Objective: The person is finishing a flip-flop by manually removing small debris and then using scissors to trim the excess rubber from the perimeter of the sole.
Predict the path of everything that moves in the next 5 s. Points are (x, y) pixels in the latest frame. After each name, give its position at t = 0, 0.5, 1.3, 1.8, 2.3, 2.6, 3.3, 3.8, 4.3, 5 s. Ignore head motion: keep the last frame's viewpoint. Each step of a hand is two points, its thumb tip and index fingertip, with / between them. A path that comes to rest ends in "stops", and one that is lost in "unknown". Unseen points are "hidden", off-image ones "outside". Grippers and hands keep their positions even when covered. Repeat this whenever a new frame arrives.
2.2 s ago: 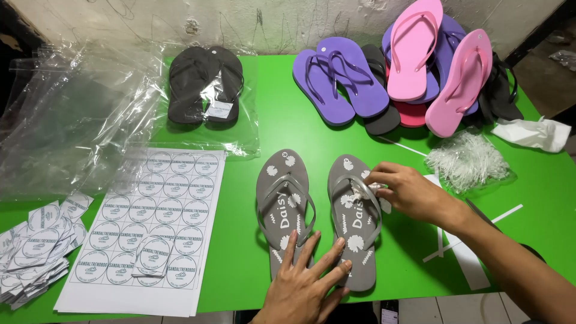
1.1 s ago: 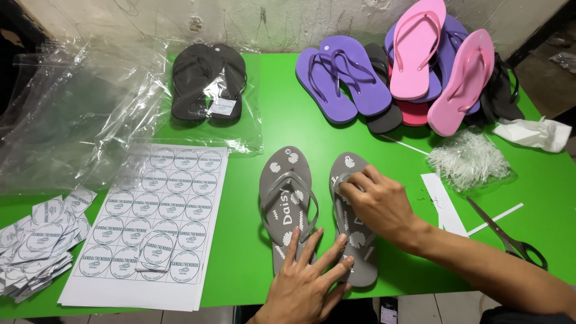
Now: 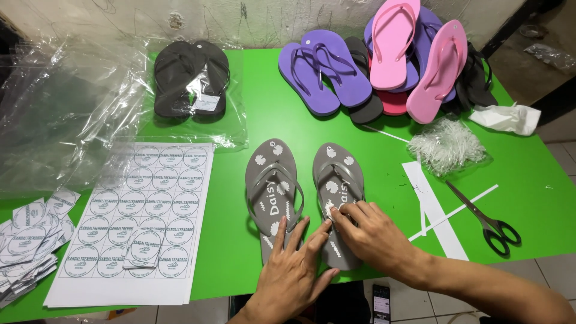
small crumpled white wiping cloth: (331, 210) (336, 231) (347, 249) (351, 231) (347, 225) (353, 186) (350, 207) (340, 184) (357, 152) (372, 156)
left hand: (341, 273)/(328, 232) (341, 272)/(325, 224) (338, 269)/(342, 237) (338, 269)/(340, 237) (338, 269)/(341, 237) (339, 271)/(340, 239) (341, 269)/(339, 239) (341, 269)/(349, 238) stops
right hand: (339, 227)/(333, 210) (341, 248)/(336, 236) (360, 254)/(351, 242) (361, 245)/(352, 227) (357, 230)/(347, 225) (361, 193)/(355, 183) (354, 216)/(346, 212) (341, 191)/(337, 181) (363, 156)/(362, 147) (375, 157)/(365, 152)

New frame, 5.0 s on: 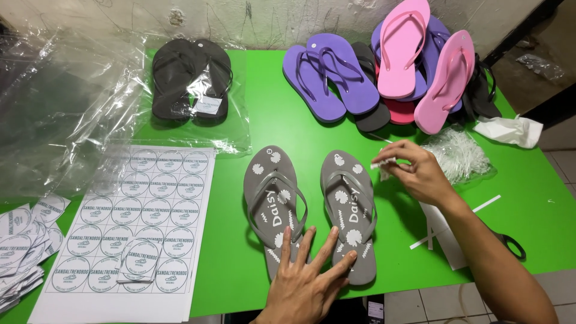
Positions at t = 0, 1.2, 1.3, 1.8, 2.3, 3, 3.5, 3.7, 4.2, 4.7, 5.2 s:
small crumpled white wiping cloth: (382, 166) (327, 166) (320, 166) (349, 138) (322, 199) (335, 186) (348, 172) (363, 176) (386, 212) (369, 237) (335, 225)
left hand: (350, 286)/(357, 252) (350, 285)/(359, 251) (351, 286)/(360, 252) (349, 284)/(358, 250) (349, 283)/(356, 254) (345, 281)/(355, 251) (345, 280)/(354, 250) (346, 279)/(354, 249) (343, 278)/(354, 251) (346, 280)/(355, 250) (329, 286)/(322, 286)
right hand: (385, 167)/(375, 162) (341, 163)/(323, 169) (338, 166)/(323, 177) (353, 147)/(343, 141) (328, 204)/(318, 202) (359, 181)/(337, 190) (359, 177)/(358, 168) (368, 184)/(369, 174) (379, 223)/(390, 210) (369, 251)/(370, 232) (344, 239)/(330, 223)

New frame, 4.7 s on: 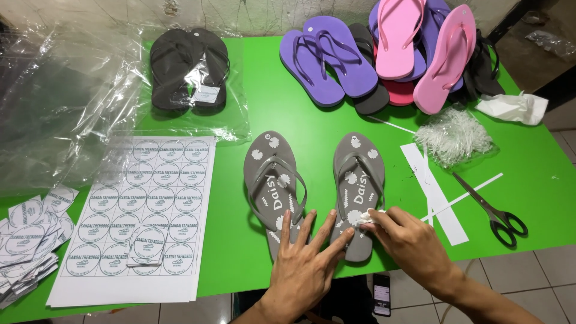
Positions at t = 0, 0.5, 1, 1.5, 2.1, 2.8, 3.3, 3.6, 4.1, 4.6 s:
small crumpled white wiping cloth: (368, 217) (333, 205) (296, 193) (266, 150) (244, 213) (248, 179) (273, 149) (288, 154) (291, 154) (284, 169)
left hand: (346, 257)/(353, 229) (327, 262)/(320, 262) (308, 254)/(300, 259) (307, 256)/(301, 260) (306, 254)/(300, 257) (307, 255)/(300, 260) (311, 255)/(301, 260) (311, 271)/(308, 256) (278, 178)/(274, 153) (270, 178)/(272, 157)
right hand: (369, 231)/(370, 212) (342, 218)/(328, 203) (311, 194)/(294, 197) (274, 155)/(263, 150) (259, 222)/(257, 222) (257, 177)/(249, 181) (282, 152)/(272, 154) (297, 164)/(287, 156) (305, 160)/(291, 158) (295, 158)/(290, 159)

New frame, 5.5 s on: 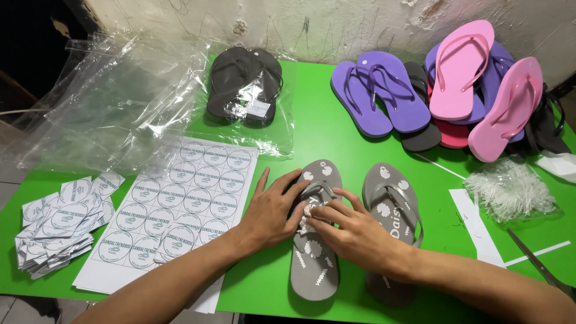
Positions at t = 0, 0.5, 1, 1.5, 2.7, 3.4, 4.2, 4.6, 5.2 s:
small crumpled white wiping cloth: (308, 221) (297, 282) (302, 229) (300, 259) (333, 176) (343, 160) (418, 176) (367, 228) (485, 182)
left hand: (306, 204)/(309, 180) (308, 204)/(310, 180) (305, 201)/(309, 181) (304, 200)/(309, 180) (307, 203)/(311, 181) (310, 206)/(315, 185) (321, 222)/(327, 187) (331, 306)/(368, 283) (332, 311)/(364, 280)
right hand: (317, 229)/(308, 221) (308, 284)/(298, 276) (315, 233)/(304, 224) (306, 267)/(306, 262) (345, 184)/(338, 179) (353, 162)/(350, 157) (425, 185)/(422, 171) (376, 237)/(368, 228) (501, 192)/(497, 180)

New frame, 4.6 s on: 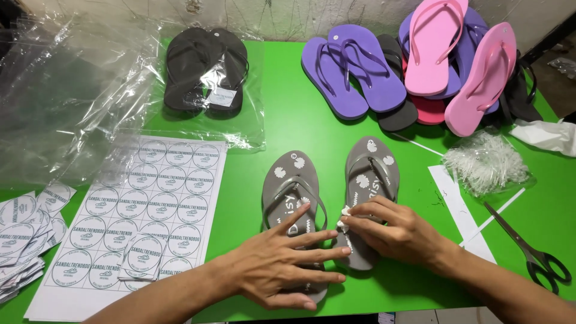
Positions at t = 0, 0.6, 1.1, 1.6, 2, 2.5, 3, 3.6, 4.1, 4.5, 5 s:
gray Daisy flip-flop (right foot): (369, 202) (369, 202) (369, 202) (369, 202) (367, 219) (369, 224) (360, 225) stops
small crumpled white wiping cloth: (345, 219) (462, 160) (562, 196) (560, 190) stops
left hand: (311, 307)/(348, 277) (311, 313)/(344, 275) (313, 299)/(339, 261) (288, 226)/(310, 215) (303, 225)/(311, 199) (271, 193)/(289, 169) (281, 199)/(291, 174) stops
right hand: (354, 227)/(346, 219) (477, 169)/(473, 157) (547, 168)/(565, 166) (400, 176)/(408, 150) (381, 196)/(382, 175) (378, 194)/(368, 168) (360, 204)/(357, 170) (366, 197)/(355, 171) (365, 199)/(357, 171) stops

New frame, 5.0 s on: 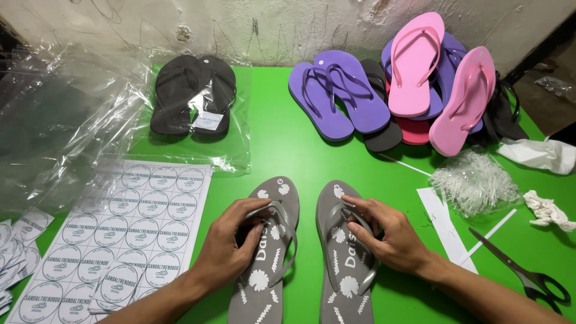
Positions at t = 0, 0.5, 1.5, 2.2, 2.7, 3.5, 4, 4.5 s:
gray Daisy flip-flop (right foot): (346, 255) (346, 255) (362, 247) (319, 234) (301, 232) (316, 244) (324, 253) (320, 252)
black-handled scissors: (526, 274) (526, 274) (526, 274) (529, 276) (530, 276) (554, 244) (374, 190) (379, 203)
left hand: (260, 228)/(270, 201) (263, 227)/(270, 200) (363, 231)/(330, 167) (311, 221)/(310, 172) (288, 214)/(304, 174) (299, 212)/(309, 204) (310, 223)/(311, 203) (305, 211)/(316, 185)
right hand: (350, 227)/(343, 198) (353, 222)/(345, 196) (384, 205)/(368, 182) (480, 259)/(468, 234) (549, 294)/(546, 263) (535, 268)/(534, 233) (367, 211)/(366, 189) (393, 229)/(362, 208)

